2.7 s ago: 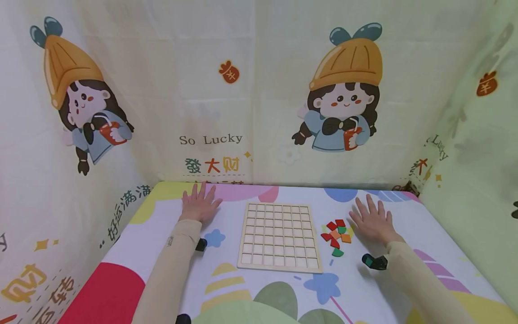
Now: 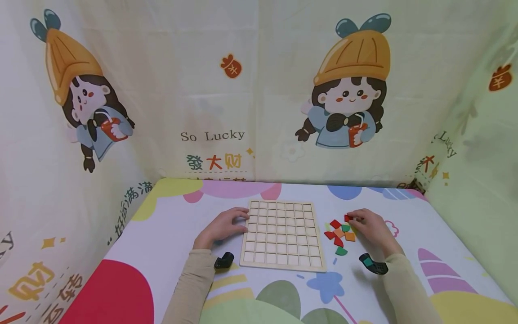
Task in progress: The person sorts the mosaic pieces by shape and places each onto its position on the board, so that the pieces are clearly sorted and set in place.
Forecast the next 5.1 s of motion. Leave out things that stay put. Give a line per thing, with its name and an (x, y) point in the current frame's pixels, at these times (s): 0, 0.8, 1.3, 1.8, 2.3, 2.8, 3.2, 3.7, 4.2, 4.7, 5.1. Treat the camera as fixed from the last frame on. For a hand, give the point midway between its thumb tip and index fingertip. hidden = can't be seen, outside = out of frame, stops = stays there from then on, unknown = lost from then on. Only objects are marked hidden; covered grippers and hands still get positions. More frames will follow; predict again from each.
red square tile: (348, 218) (350, 217) (337, 213) (317, 211) (305, 213) (296, 214) (289, 215) (282, 215) (276, 217) (273, 219) (272, 219)
right hand: (350, 221) (350, 220) (337, 215) (317, 214) (304, 215) (295, 216) (287, 217) (280, 217) (274, 219) (271, 222) (269, 222)

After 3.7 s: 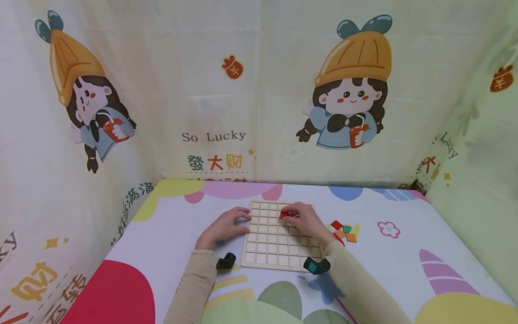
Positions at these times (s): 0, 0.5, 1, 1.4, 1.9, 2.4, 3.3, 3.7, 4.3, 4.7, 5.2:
red square tile: (283, 215) (278, 217) (274, 220) stops
right hand: (281, 217) (275, 220) (272, 222) (270, 222) (271, 222) (271, 222) (271, 221) (276, 218) (310, 223) (334, 229) (356, 236)

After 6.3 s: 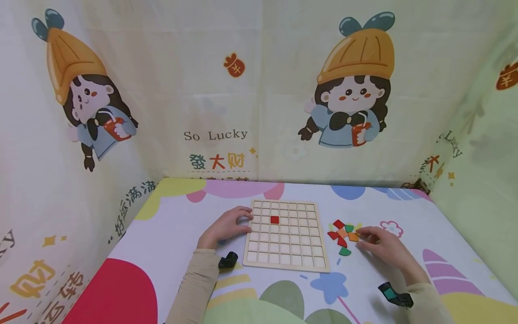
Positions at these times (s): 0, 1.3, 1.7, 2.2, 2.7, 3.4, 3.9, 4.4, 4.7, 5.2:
orange square tile: (354, 237) (359, 237) (358, 237) (353, 225) (339, 218) (315, 210) (300, 214) (289, 218) (286, 219) (284, 219)
right hand: (359, 241) (360, 243) (359, 241) (354, 226) (340, 218) (315, 211) (300, 214) (289, 218) (285, 220) (283, 221)

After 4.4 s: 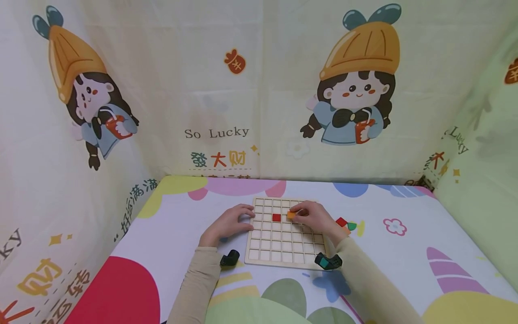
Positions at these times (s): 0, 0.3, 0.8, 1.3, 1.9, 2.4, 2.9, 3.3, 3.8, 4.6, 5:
right hand: (291, 216) (287, 218) (285, 219) (286, 219) (285, 218) (303, 216) (346, 221) (351, 229) (348, 232) (345, 232) (343, 231)

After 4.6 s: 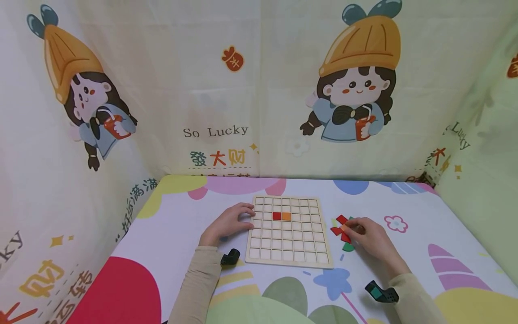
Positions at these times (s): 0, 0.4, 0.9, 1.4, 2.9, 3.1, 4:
peach square tile: (345, 229) (344, 228) (345, 228) (349, 228) (350, 228) (351, 223) (323, 208)
right hand: (346, 231) (344, 230) (345, 228) (353, 231) (352, 230) (351, 225) (323, 210)

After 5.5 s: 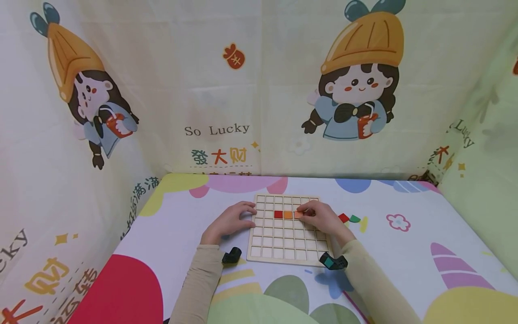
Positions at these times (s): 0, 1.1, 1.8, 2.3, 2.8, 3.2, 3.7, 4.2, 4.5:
right hand: (298, 215) (297, 217) (298, 216) (310, 211) (332, 217) (349, 225) (351, 214) (344, 220) (345, 221)

